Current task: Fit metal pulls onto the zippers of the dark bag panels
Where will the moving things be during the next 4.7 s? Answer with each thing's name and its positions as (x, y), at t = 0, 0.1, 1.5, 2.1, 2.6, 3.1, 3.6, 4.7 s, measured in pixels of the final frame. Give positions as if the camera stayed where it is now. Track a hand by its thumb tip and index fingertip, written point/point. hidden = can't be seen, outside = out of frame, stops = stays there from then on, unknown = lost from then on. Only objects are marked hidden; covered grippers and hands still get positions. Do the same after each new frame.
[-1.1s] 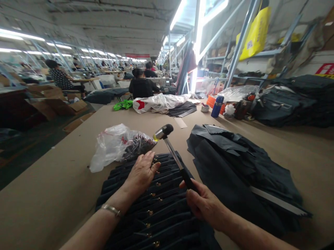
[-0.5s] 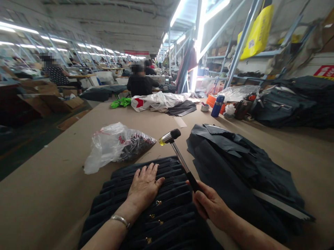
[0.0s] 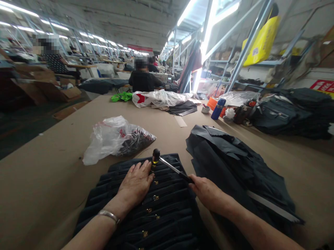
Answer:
mallet with black and yellow head: (172, 168) (172, 168) (175, 178) (180, 192) (187, 187) (175, 183) (167, 182) (180, 195)
left hand: (150, 176)/(151, 165) (150, 176)/(151, 165) (147, 176)/(149, 165) (147, 177)/(149, 165) (143, 208)/(142, 187) (145, 193)/(140, 175) (139, 201)/(140, 182) (145, 206)/(147, 184)
right hand: (191, 184)/(187, 184) (191, 184)/(188, 183) (193, 199)/(191, 197) (202, 209)/(200, 209) (209, 216)/(204, 215) (196, 205)/(193, 203) (189, 201)/(187, 200) (204, 221)/(200, 217)

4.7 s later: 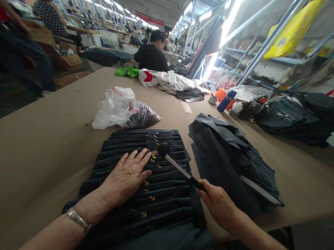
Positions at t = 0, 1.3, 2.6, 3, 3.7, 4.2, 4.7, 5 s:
mallet with black and yellow head: (180, 169) (184, 176) (178, 169) (183, 171) (182, 171) (180, 176) (180, 169) (189, 231)
left hand: (148, 172)/(150, 156) (143, 181)/(150, 164) (150, 174)/(146, 156) (145, 186)/(146, 166) outside (144, 237)/(156, 188) (151, 212)/(148, 177) (137, 221)/(141, 189)
right hand: (199, 191)/(195, 188) (204, 197)/(203, 198) (197, 191)/(194, 189) (203, 193)/(200, 192) (200, 194)/(198, 192) (203, 198)/(194, 190) (200, 194)/(194, 186) outside/(213, 249)

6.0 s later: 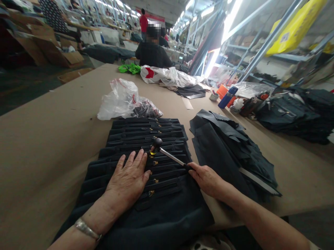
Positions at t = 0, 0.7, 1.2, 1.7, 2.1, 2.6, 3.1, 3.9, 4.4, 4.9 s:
mallet with black and yellow head: (173, 158) (181, 158) (180, 170) (180, 180) (176, 180) (186, 187) (194, 180) (201, 157) (195, 143) (195, 143)
left hand: (146, 172)/(146, 155) (146, 172)/(146, 156) (147, 172)/(146, 156) (152, 202)/(148, 177) (151, 201)/(145, 176) (151, 201)/(145, 176) (152, 206)/(142, 175) (150, 193)/(153, 200) (147, 194)/(154, 199) (149, 174)/(151, 177)
right hand: (190, 171)/(186, 167) (194, 177)/(189, 169) (198, 187)/(195, 183) (204, 198)/(198, 190) (199, 196)/(197, 194) (210, 210)/(205, 205) (215, 203)/(210, 197) (214, 181)/(210, 168) (184, 164)/(178, 162) (157, 162)/(157, 165)

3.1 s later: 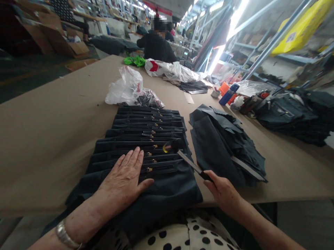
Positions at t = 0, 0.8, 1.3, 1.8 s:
mallet with black and yellow head: (188, 161) (196, 145) (192, 131) (192, 131)
left hand: (150, 179)/(142, 153) (148, 168)/(151, 174) (146, 169)/(151, 174) (148, 153)/(150, 157)
right hand: (205, 180)/(202, 177) (206, 165)/(204, 155) (180, 147)/(175, 145) (156, 145)/(156, 148)

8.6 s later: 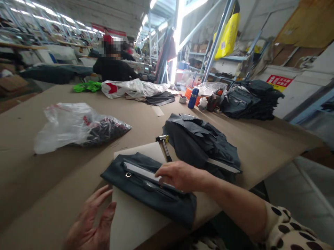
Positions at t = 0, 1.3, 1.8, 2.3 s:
stack of dark zippered bag panels: (149, 187) (147, 176) (200, 201) (157, 191)
right hand: (160, 183)/(155, 180) (160, 163)/(154, 155) (169, 193)/(160, 187) (164, 165)/(160, 157)

